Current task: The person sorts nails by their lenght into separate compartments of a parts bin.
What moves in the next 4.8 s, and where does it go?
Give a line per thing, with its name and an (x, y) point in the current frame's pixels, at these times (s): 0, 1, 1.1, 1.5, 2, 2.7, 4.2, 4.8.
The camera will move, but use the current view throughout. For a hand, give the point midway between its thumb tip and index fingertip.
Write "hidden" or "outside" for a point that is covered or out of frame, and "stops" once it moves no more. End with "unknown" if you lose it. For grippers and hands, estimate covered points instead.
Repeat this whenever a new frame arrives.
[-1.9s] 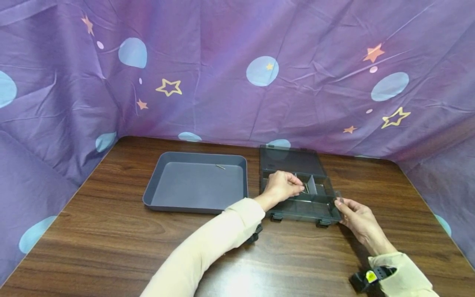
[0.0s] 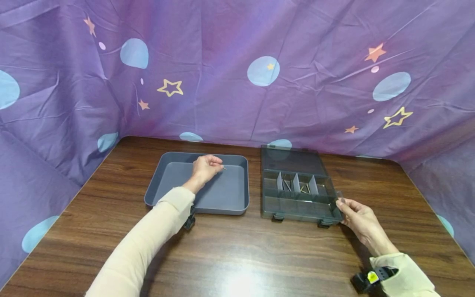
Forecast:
brass nail: (222, 167) (222, 167) (222, 167) (222, 167) (222, 171) (224, 172) (262, 167) (295, 175)
left hand: (230, 165) (226, 165) (226, 165) (227, 165) (228, 169) (228, 172) (265, 170) (297, 177)

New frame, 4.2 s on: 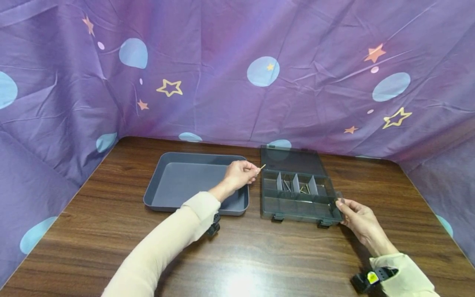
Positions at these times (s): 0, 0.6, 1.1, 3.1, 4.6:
brass nail: (262, 167) (295, 175) (306, 181) hidden hidden
left hand: (265, 171) (297, 178) (308, 184) (268, 154) (271, 157)
right hand: (341, 200) (341, 201) (341, 200) (342, 170) (334, 170)

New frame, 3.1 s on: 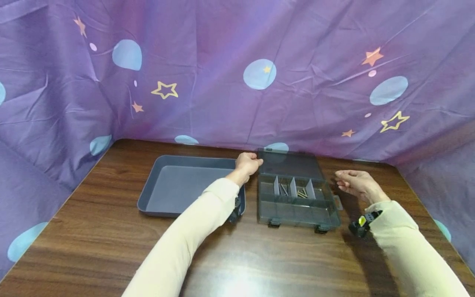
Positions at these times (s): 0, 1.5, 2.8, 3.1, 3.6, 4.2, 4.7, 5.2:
translucent dark parts bin lid: (290, 164) (293, 159) (302, 158) (304, 163) (305, 170) (305, 188) (301, 196) (300, 198)
left hand: (266, 157) (269, 160) (271, 159) (271, 161) (271, 165) (271, 183) (269, 193) (271, 197)
right hand: (340, 173) (332, 174) (342, 172) (344, 173) (350, 174) (350, 189) (346, 199) (343, 204)

